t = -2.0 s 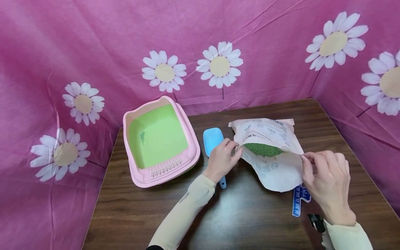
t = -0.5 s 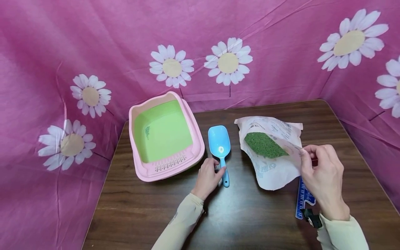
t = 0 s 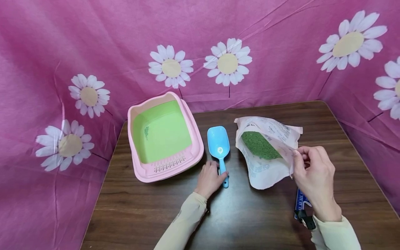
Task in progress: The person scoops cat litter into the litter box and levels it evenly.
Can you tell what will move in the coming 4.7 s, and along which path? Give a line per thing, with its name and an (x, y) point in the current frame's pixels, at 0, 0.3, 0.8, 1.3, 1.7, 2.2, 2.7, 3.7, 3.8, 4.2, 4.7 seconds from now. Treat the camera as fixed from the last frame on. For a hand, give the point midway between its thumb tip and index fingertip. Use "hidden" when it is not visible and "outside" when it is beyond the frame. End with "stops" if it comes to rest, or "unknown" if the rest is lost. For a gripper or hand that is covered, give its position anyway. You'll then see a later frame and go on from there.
blue plastic scoop: (219, 148) (222, 147) (223, 148) (223, 149) (222, 153) (219, 157) (217, 169) (222, 182) (226, 179) (236, 172) (236, 170)
pale pink bag of green cat litter: (267, 149) (266, 149) (265, 149) (264, 150) (265, 151) (262, 149) (259, 147) stops
left hand: (227, 173) (227, 172) (223, 173) (224, 173) (222, 175) (219, 179) (213, 191) (206, 199) (212, 196) (228, 187) (229, 183)
right hand: (305, 153) (303, 153) (300, 154) (294, 154) (284, 154) (275, 147) (269, 144) (275, 149) (276, 149) (275, 150) (275, 154)

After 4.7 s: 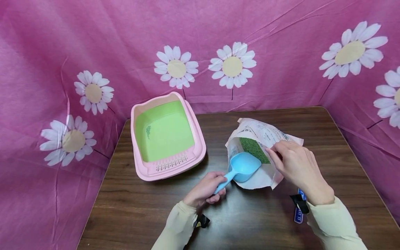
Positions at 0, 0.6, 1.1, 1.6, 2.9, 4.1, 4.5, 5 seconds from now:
blue plastic scoop: (241, 169) (243, 168) (244, 167) (245, 164) (246, 162) (250, 156) (253, 154) (256, 150)
left hand: (232, 184) (239, 180) (240, 178) (241, 178) (241, 177) (250, 170) (253, 168) (256, 167)
right hand: (279, 156) (279, 157) (278, 158) (277, 158) (277, 158) (277, 158) (279, 156) (284, 149)

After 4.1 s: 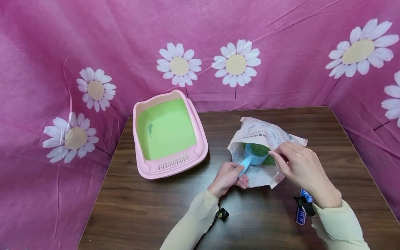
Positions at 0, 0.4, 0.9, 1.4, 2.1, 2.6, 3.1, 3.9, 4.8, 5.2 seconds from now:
blue plastic scoop: (253, 156) (256, 154) (259, 151) (259, 152) (258, 153) (256, 156) (256, 156) (258, 156) (258, 157) (253, 157)
left hand: (252, 170) (255, 169) (258, 167) (259, 169) (254, 172) (252, 178) (250, 178) (249, 178) (249, 178) (247, 180)
right hand: (281, 159) (283, 158) (288, 150) (288, 150) (290, 149) (290, 149) (291, 149) stops

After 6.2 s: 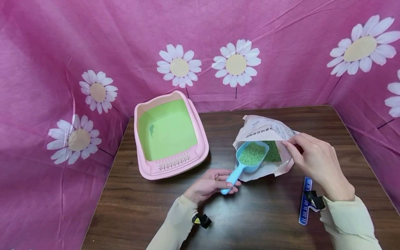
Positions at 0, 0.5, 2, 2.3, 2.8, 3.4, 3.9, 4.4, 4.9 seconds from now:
blue plastic scoop: (249, 160) (248, 162) (220, 161) (206, 151) (188, 145) (172, 142) (163, 140) (158, 137) (159, 136)
left hand: (241, 182) (234, 186) (200, 190) (192, 182) (179, 174) (169, 167) (161, 162) (155, 154) (156, 151)

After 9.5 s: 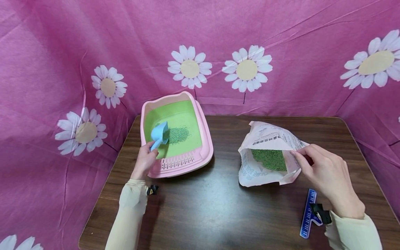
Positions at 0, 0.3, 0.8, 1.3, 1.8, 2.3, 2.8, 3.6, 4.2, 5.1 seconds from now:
blue plastic scoop: (159, 135) (158, 134) (156, 133) (158, 132) (162, 131) (169, 128) (178, 132) (182, 130) (201, 138) (228, 164)
left hand: (158, 146) (157, 145) (155, 145) (156, 144) (158, 142) (160, 142) (165, 145) (176, 153) (187, 163) (204, 185)

